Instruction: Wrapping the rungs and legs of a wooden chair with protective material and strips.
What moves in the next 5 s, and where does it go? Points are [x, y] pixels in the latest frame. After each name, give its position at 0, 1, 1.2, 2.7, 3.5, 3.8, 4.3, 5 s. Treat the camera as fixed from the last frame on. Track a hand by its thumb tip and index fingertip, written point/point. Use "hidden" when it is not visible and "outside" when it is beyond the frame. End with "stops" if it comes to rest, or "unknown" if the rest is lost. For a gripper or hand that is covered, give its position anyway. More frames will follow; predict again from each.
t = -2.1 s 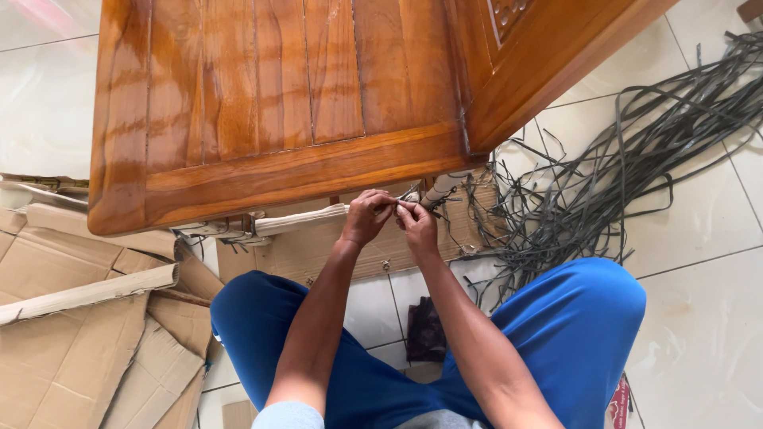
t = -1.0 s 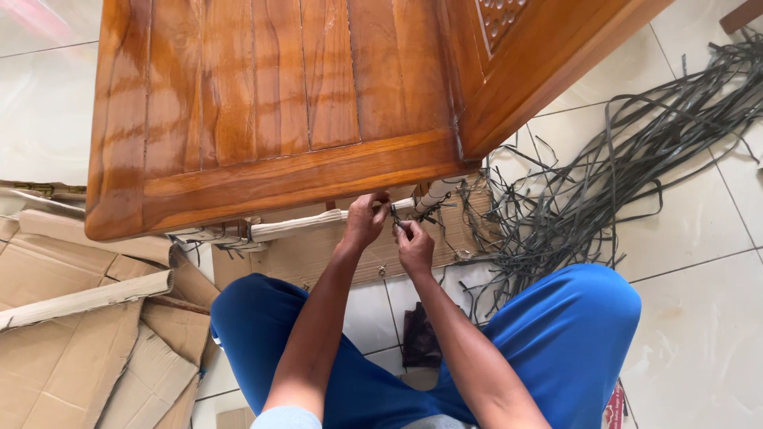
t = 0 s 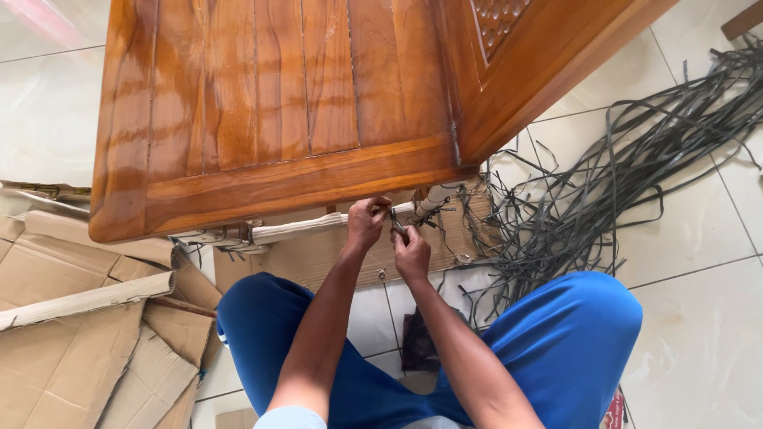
black tie strip: [395, 220] [398, 203] [400, 205] [395, 216] [398, 223] stops
left hand: [391, 210]/[392, 205] [390, 216]/[381, 206] [371, 222]/[382, 211] [408, 219]/[402, 215] [404, 222]/[402, 207] [396, 219]/[394, 202] [402, 215]/[397, 199] [405, 219]/[401, 208]
right hand: [395, 233]/[394, 236] [401, 237]/[397, 236] [401, 239]/[397, 240] [380, 247]/[379, 250] [415, 277]/[416, 280] [417, 238]/[414, 237] [439, 228]/[440, 226] [517, 225]/[513, 222]

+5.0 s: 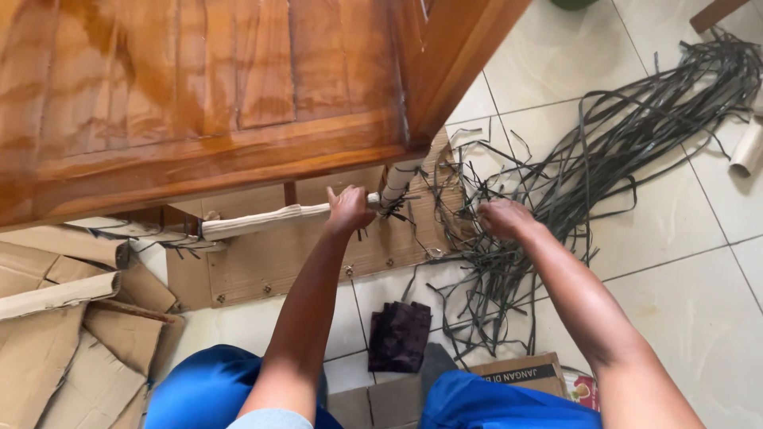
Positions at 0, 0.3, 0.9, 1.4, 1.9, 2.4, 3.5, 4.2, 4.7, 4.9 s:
black tie strip: hidden [473, 211] [445, 210] [420, 258] [404, 259] [364, 264] [322, 241] [325, 240] [309, 219] [309, 216]
left hand: [370, 214]/[366, 203] [371, 206]/[371, 181] [375, 198]/[368, 178] [422, 245]/[419, 258] [403, 261]/[401, 262] [334, 237]/[338, 232] [320, 199]/[307, 198] [319, 194]/[320, 192] [306, 204]/[302, 204] [308, 200]/[305, 202]
right hand: [483, 222]/[480, 219] [474, 217]/[471, 210] [448, 212]/[447, 215] [435, 255]/[430, 253] [409, 250]/[406, 251] [357, 264]/[358, 265] [314, 219]/[313, 219] [315, 223]/[312, 220] [312, 236]/[309, 235] [315, 230]/[317, 231]

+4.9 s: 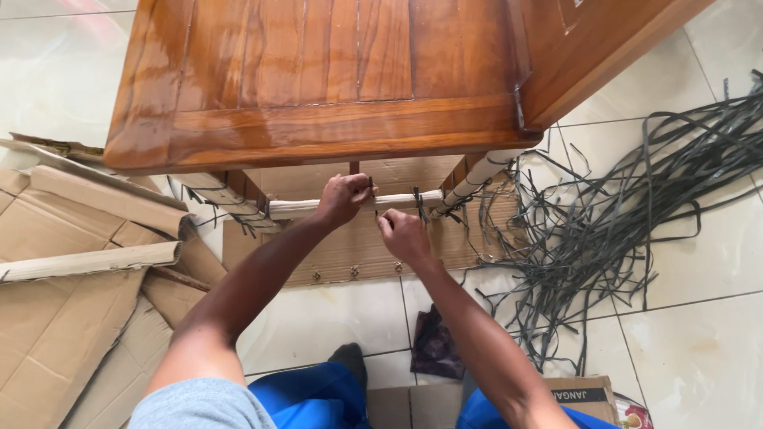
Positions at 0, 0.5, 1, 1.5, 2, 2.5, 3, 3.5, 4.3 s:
black tie strip: [376, 207] [372, 199] [387, 200] [385, 185] [383, 200] [381, 202] [380, 201] [377, 205] [379, 219]
left hand: [376, 192]/[372, 193] [373, 190]/[370, 190] [381, 205]/[375, 204] [382, 210]/[383, 206] [383, 200]/[383, 197] [385, 191]/[385, 188] stops
right hand: [382, 221]/[381, 223] [382, 215]/[382, 217] [389, 185]/[386, 193] [408, 171]/[396, 177] [389, 219]/[388, 213] [372, 217]/[379, 207] [369, 216]/[373, 209] [367, 217]/[376, 215] [380, 227]/[378, 220]

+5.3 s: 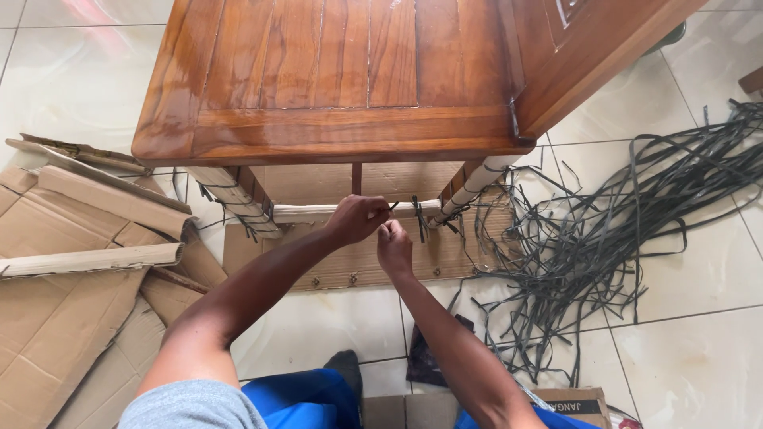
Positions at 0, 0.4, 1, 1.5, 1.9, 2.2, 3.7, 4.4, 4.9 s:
left hand: [388, 213]/[386, 212] [390, 223]/[389, 221] [376, 213]/[373, 212] [375, 212]/[374, 210] [375, 215]/[371, 212] [374, 215]/[373, 212] [372, 214]/[369, 208] [362, 193]/[360, 193] [361, 191]/[360, 192]
right hand: [380, 228]/[378, 233] [379, 215]/[374, 220] [384, 209]/[380, 209] [381, 225]/[374, 214] [376, 213]/[374, 208] [377, 204]/[376, 202] [380, 205]/[377, 210] [383, 218]/[380, 216] [382, 226]/[379, 223]

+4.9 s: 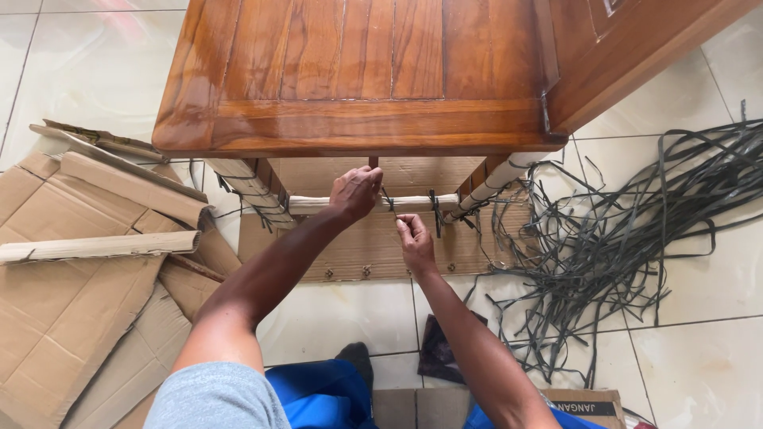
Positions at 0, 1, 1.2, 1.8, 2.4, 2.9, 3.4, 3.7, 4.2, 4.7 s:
left hand: [376, 185]/[375, 186] [391, 203]/[393, 194] [385, 202]/[390, 195] [388, 205]/[387, 200] stops
right hand: [399, 222]/[395, 218] [391, 200]/[389, 200] [394, 199]/[388, 200] [396, 198]/[400, 198] [392, 205]/[390, 199] [392, 206]/[391, 203] [395, 202]/[391, 198] [393, 203]/[389, 200] [390, 204]/[389, 198] [392, 216]/[390, 216]

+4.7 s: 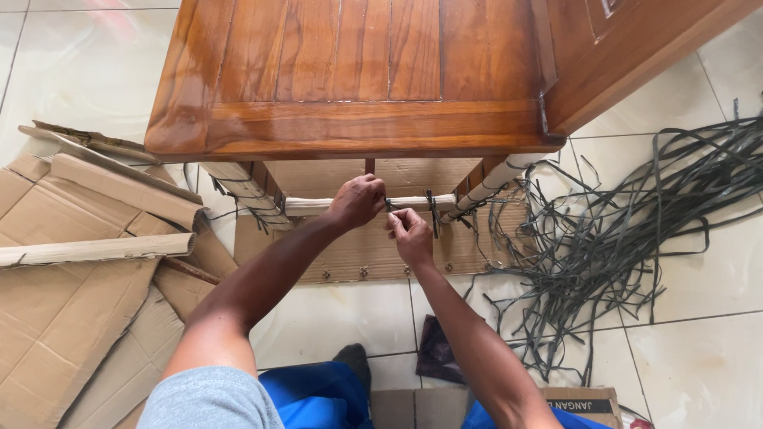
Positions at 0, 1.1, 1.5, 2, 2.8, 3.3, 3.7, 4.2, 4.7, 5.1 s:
black tie strip: [389, 205] [397, 218] [393, 223] stops
thin dark tie strip: hidden hidden hidden hidden hidden [491, 246] [468, 258] [435, 264] [376, 257] [367, 264]
left hand: [383, 200]/[380, 196] [387, 202]/[381, 198] [346, 232]/[346, 222] [277, 280]/[274, 271] [334, 261]/[334, 254] [413, 270]/[414, 267] [430, 277]/[436, 271] [420, 269]/[420, 268] [362, 221]/[367, 208] [360, 215]/[358, 207]
right hand: [389, 216]/[387, 217] [412, 233]/[409, 233] [366, 244]/[366, 245] [303, 271]/[303, 274] [347, 268]/[345, 264] [484, 262]/[486, 260] [470, 273]/[469, 270] [444, 272]/[447, 268] [395, 275]/[394, 275] [373, 231]/[371, 225]

